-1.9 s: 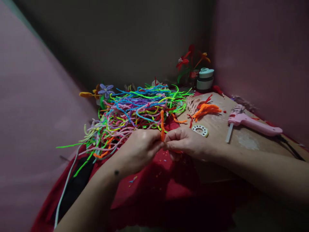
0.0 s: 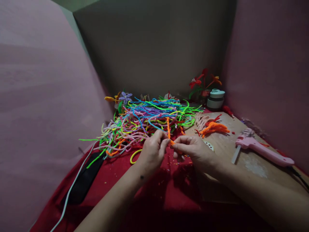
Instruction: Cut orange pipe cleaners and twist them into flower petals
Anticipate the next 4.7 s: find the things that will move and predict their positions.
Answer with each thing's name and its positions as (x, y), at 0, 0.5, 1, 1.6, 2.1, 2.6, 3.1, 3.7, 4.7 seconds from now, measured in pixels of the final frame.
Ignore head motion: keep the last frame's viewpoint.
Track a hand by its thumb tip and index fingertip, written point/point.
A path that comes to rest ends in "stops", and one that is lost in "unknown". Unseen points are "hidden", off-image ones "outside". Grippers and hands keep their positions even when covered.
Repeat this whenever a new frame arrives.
orange pipe cleaner petal: (170, 141) (173, 143) (172, 144) (172, 142) (172, 143) (173, 143) (171, 146) (178, 135) (180, 134)
left hand: (168, 139)/(168, 144) (170, 143)/(171, 147) (171, 143)/(170, 147) (172, 140)/(169, 143) (171, 138)/(171, 142) (171, 137)/(172, 139) (172, 138)/(171, 143) (177, 138)/(174, 144) (176, 147)/(183, 147)
right hand: (172, 145)/(175, 151) (173, 146)/(176, 154) (173, 147)/(175, 155) (169, 143)/(172, 153) (167, 145)/(168, 152) (168, 145)/(170, 154) (170, 144)/(168, 151) (174, 137)/(176, 140) (177, 136)/(182, 138)

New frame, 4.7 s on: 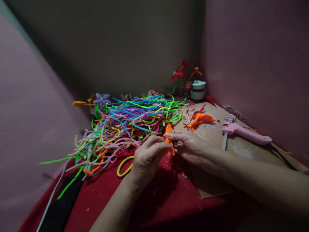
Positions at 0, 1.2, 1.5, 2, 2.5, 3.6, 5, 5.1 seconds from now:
orange pipe cleaner petal: (168, 134) (164, 141) stops
left hand: (166, 149)/(173, 148) (162, 151)/(164, 154) (166, 153)/(167, 153) (161, 148)/(162, 152) (165, 152)/(165, 152) (165, 148)/(164, 153) (167, 149)/(167, 153) (167, 148)/(167, 154)
right hand: (166, 137)/(171, 138) (168, 149)/(166, 148) (169, 149)/(166, 148) (167, 146)/(168, 147) (167, 147)/(168, 149) (166, 148)/(169, 151) (162, 144)/(169, 148) (162, 143)/(167, 148)

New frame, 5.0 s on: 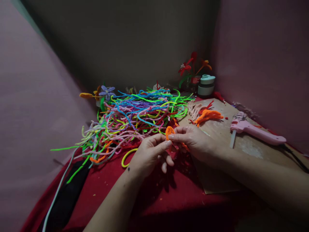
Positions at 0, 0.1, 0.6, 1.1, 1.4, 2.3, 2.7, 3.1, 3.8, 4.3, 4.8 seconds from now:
orange pipe cleaner petal: (169, 133) (170, 133) (175, 138) (164, 130) (165, 130) (165, 130) (166, 131) (167, 131) (170, 133) (170, 135) (170, 137)
left hand: (172, 143)/(172, 147) (172, 142)/(172, 148) (174, 144)/(173, 147) (163, 137)/(162, 139) (166, 138)/(163, 140) (168, 138)/(165, 137) (169, 139)/(167, 139) (168, 139)/(167, 137) (173, 142)/(174, 147) (171, 144)/(172, 148) (168, 142)/(174, 157)
right hand: (167, 138)/(174, 142) (167, 137)/(172, 142) (171, 132)/(174, 137) (167, 146)/(171, 147) (168, 136)/(171, 135) (167, 141)/(167, 142) (168, 139)/(170, 144) (168, 135)/(173, 141) (168, 136)/(170, 139) (166, 138)/(170, 142) (167, 140)/(170, 141)

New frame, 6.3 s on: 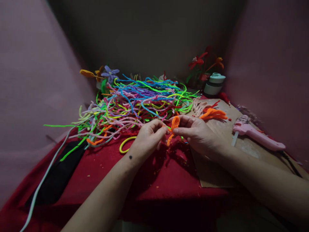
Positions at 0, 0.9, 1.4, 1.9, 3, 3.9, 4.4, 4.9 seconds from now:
orange pipe cleaner petal: (175, 125) (169, 126) (169, 126) (169, 126) (170, 135) (171, 135) (170, 138) (174, 125)
left hand: (171, 128)/(170, 132) (174, 130)/(170, 129) (172, 130)/(171, 131) (171, 129)/(172, 131) (171, 129)/(169, 133) (171, 128)/(171, 133) (170, 130)/(170, 135) (175, 135)/(170, 142)
right hand: (173, 131)/(174, 124) (173, 133)/(172, 136) (175, 131)/(174, 134) (175, 132)/(175, 135) (169, 139)/(173, 145) (168, 139)/(176, 145) (167, 142)/(177, 147) (171, 130)/(177, 137)

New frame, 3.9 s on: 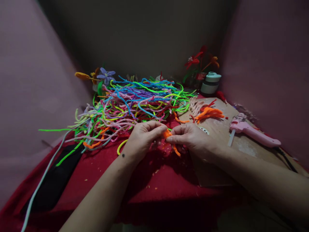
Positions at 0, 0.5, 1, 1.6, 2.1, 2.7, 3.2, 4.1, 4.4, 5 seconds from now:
orange pipe cleaner petal: (168, 135) (167, 139) (171, 125) (176, 119) (176, 119) (172, 121) (165, 128) (167, 132) (164, 131) (167, 127)
left hand: (168, 129)/(168, 134) (166, 131)/(167, 136) (172, 135)/(167, 143) (179, 135)/(176, 138) (178, 137)/(173, 138) (164, 123)/(163, 126) (168, 130)/(167, 135) (164, 125)/(164, 128) (166, 128)/(165, 134) (168, 126)/(166, 127)
right hand: (165, 139)/(173, 145) (164, 143)/(174, 148) (168, 131)/(174, 137) (172, 123)/(178, 131) (171, 122)/(176, 129) (168, 128)/(172, 134) (164, 134)/(170, 145) (167, 138)/(171, 147) (168, 138)/(168, 146) (168, 137)/(172, 140)

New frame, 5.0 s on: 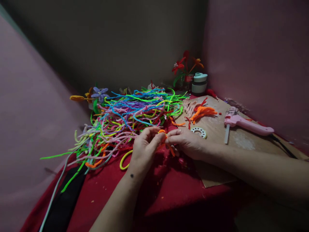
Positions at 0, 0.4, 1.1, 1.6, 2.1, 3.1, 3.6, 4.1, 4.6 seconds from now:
orange pipe cleaner petal: (163, 134) (166, 132) (167, 133) (170, 126) (172, 123) (175, 123) (168, 128) (168, 130) (168, 132)
left hand: (163, 133)/(162, 134) (164, 139)/(164, 143) (164, 142)/(166, 147) (157, 132)/(156, 142) (175, 139)/(172, 141) (176, 144)/(172, 149) (164, 136)/(162, 140) (168, 138)/(170, 144) (168, 137)/(168, 143)
right hand: (166, 143)/(170, 146) (165, 139)/(172, 142) (167, 139)/(173, 143) (167, 130)/(171, 134) (167, 128)/(172, 132) (168, 127)/(173, 131) (165, 135)/(172, 139) (166, 132)/(166, 132) (168, 130)/(168, 136)

